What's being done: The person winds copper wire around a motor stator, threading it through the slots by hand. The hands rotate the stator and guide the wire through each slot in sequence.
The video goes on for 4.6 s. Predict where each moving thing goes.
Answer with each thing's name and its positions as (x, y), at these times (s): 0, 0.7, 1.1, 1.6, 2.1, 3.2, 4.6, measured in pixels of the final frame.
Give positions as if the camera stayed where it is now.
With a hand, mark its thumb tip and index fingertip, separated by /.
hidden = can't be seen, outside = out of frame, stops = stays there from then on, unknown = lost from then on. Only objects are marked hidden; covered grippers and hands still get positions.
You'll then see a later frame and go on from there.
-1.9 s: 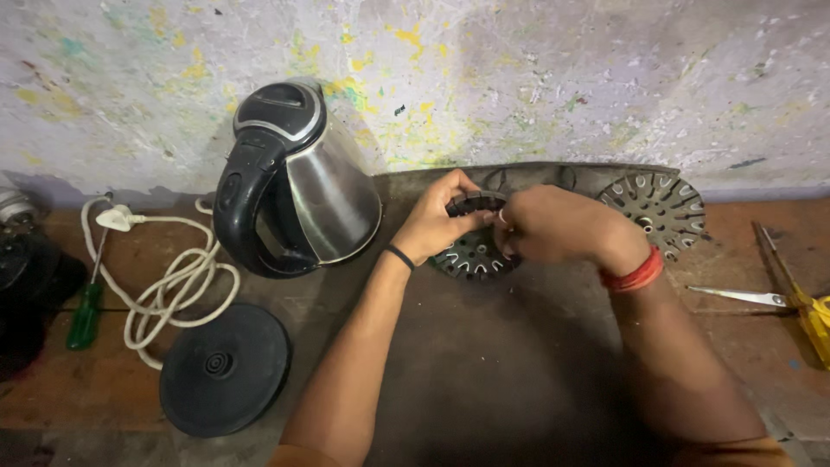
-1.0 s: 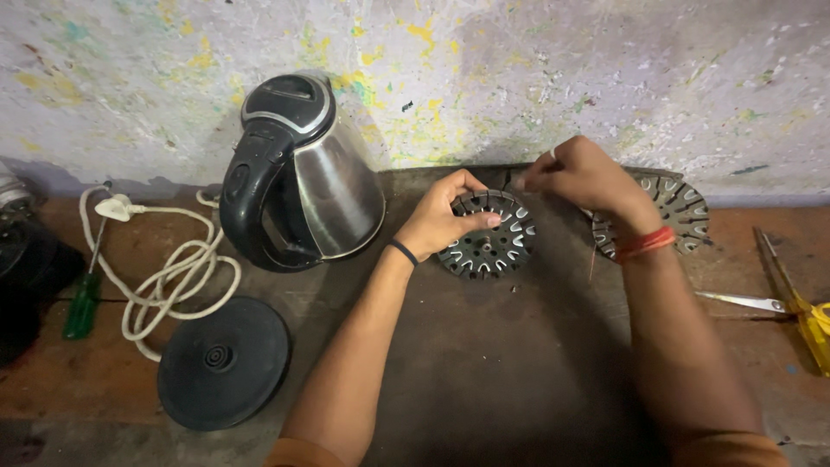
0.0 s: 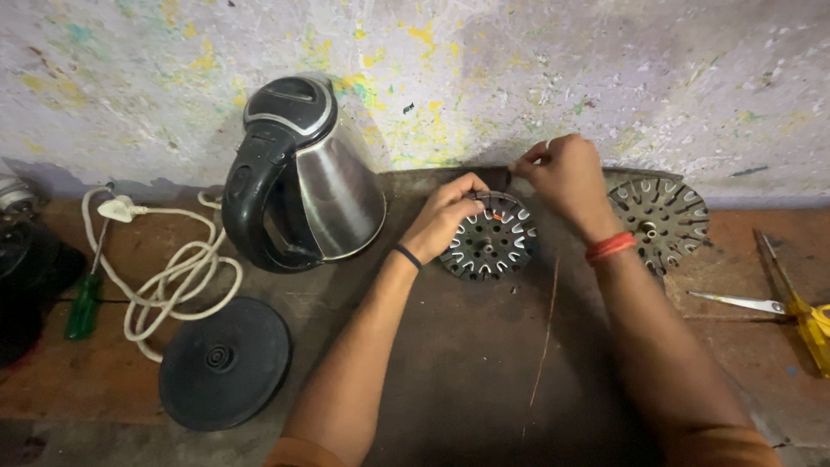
thin copper wire: (547, 331) hidden hidden hidden (475, 298) (559, 315) (574, 400)
left hand: (479, 205)/(485, 204) (471, 208)/(489, 193) (496, 211)/(495, 207) (500, 220)/(494, 210) (496, 213)/(490, 208) (505, 230)/(492, 213) (481, 205)/(492, 193)
right hand: (516, 168)/(525, 163) (510, 204)/(507, 195) (523, 249)/(509, 251) (494, 393)/(483, 399) (474, 253)/(497, 237) (529, 194)/(516, 192) (513, 210)/(508, 203)

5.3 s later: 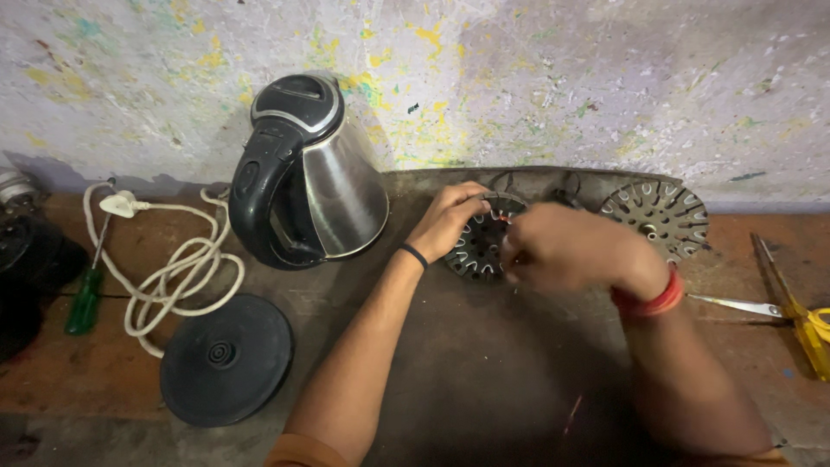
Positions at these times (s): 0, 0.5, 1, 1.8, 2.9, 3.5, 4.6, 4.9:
thin copper wire: (573, 413) (518, 354) (474, 307) hidden (527, 341) (531, 305) hidden hidden
left hand: (483, 203)/(491, 205) (488, 203)/(486, 208) (502, 217)/(495, 211) (505, 221)/(499, 198) (493, 206)/(505, 199) (483, 204)/(500, 189) (509, 222)/(506, 185) (509, 222)/(507, 197)
right hand: (519, 276)/(508, 275) (484, 466)/(498, 441) (477, 265)/(506, 245) (543, 189)/(541, 195) (510, 184)/(521, 180) (516, 203)/(513, 194) (580, 384)/(549, 354) (588, 361)/(541, 323)

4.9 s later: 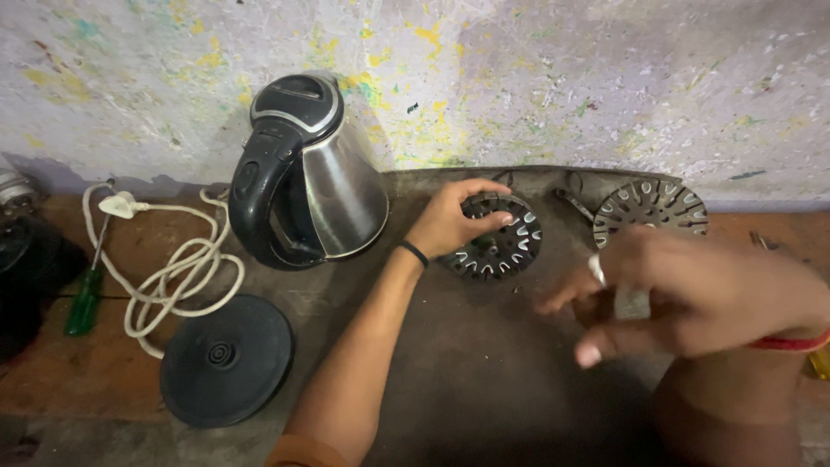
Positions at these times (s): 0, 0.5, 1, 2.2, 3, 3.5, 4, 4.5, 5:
thin copper wire: hidden hidden (585, 262) (526, 315) (540, 261) hidden hidden hidden (527, 322)
left hand: (509, 221)/(506, 195) (506, 224)/(501, 199) (505, 225)/(500, 202) (486, 220)/(501, 198) (478, 212)/(500, 185) (494, 207)/(490, 206) (510, 224)/(504, 215) (502, 216)/(492, 211) (495, 214)/(492, 199)
right hand: (588, 360)/(541, 322) (552, 277)/(533, 256) (549, 197)/(555, 198) (511, 190)/(506, 187) (511, 200)/(504, 190) (531, 253)/(525, 266) (519, 362)/(504, 363) (479, 264)/(520, 250) (527, 229)/(515, 228)

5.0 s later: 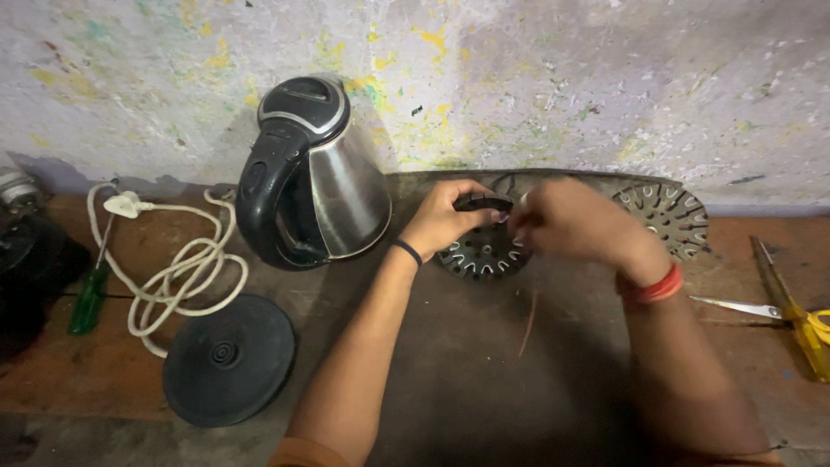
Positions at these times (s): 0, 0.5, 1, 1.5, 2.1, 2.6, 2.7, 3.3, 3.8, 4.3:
thin copper wire: (529, 324) (546, 300) (532, 335) (540, 317) (504, 330) (503, 360) (506, 363) (512, 342) (492, 374) (470, 411)
left hand: (498, 218)/(495, 203) (499, 222)/(495, 207) (504, 235)/(497, 205) (483, 202)/(500, 204) (473, 205)/(502, 185) (472, 194)/(481, 189) (474, 195)/(486, 196) (480, 190)/(484, 207) (486, 192)/(491, 203) (499, 215)/(496, 203)
right hand: (529, 233)/(518, 232) (524, 191)/(519, 190) (519, 205)/(505, 203) (516, 192)/(515, 185) (505, 213)/(495, 179) (503, 231)/(500, 198) (509, 244)/(499, 214) (487, 223)/(513, 251) (491, 309)/(486, 294) (465, 391)/(469, 376)

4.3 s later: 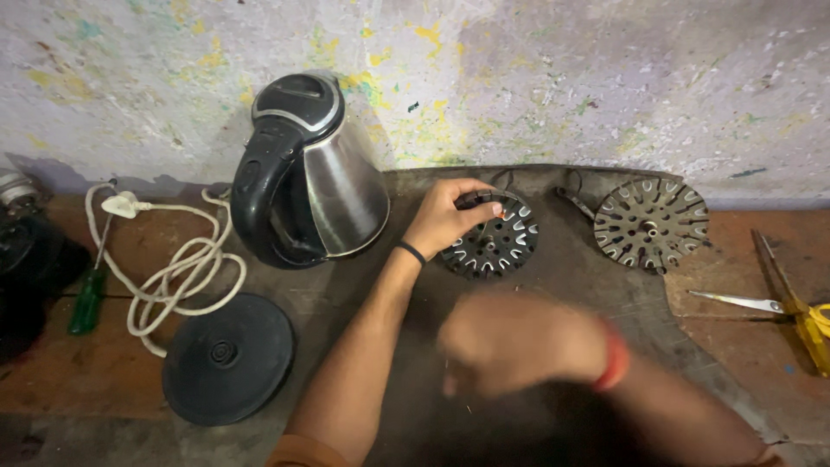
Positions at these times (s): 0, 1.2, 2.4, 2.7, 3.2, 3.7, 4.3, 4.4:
thin copper wire: (468, 409) (453, 334) (451, 329) (452, 330) (498, 289) (520, 295) (544, 302) (542, 301)
left hand: (498, 210)/(495, 197) (490, 212)/(490, 191) (482, 215)/(483, 203) (480, 216)/(480, 203) (486, 219)/(481, 204) (488, 218)/(483, 202) (494, 224)/(481, 204) (496, 223)/(482, 203)
right hand: (463, 388)/(467, 374) (504, 221)/(503, 186) (505, 216)/(501, 186) (508, 216)/(517, 203) (488, 246)/(510, 235) (505, 238)/(509, 233) (516, 188)/(519, 185) (515, 187)/(515, 186)

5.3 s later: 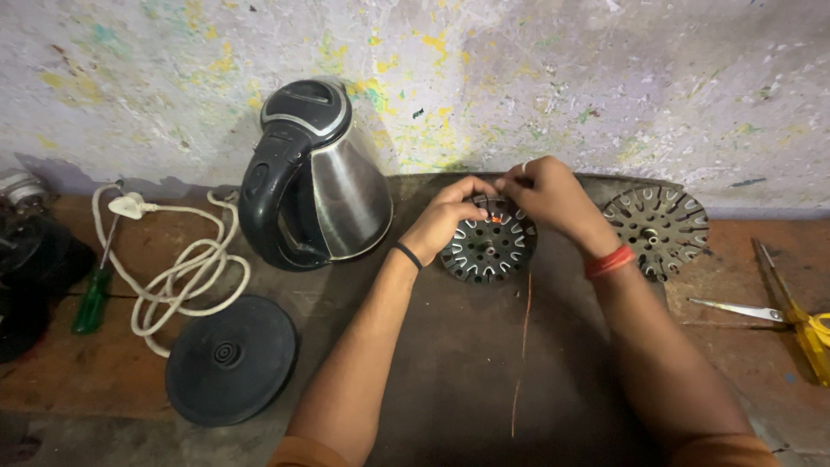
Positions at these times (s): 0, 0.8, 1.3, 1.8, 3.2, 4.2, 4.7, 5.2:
thin copper wire: (524, 340) (548, 317) (561, 332) (528, 362) (442, 357) (444, 357) (515, 304) (503, 288)
left hand: (482, 213)/(497, 198) (477, 209)/(488, 198) (478, 208)/(494, 204) (479, 210)/(482, 212) (478, 210)/(483, 190) (494, 221)/(485, 207) (491, 223)/(482, 210) (497, 229)/(482, 210)
right hand: (500, 185)/(501, 184) (510, 223)/(522, 222) (512, 244)/(528, 243) (498, 297)/(507, 296) (502, 225)/(488, 187) (526, 211)/(532, 211) (499, 242)/(507, 234) (527, 189)/(529, 195)

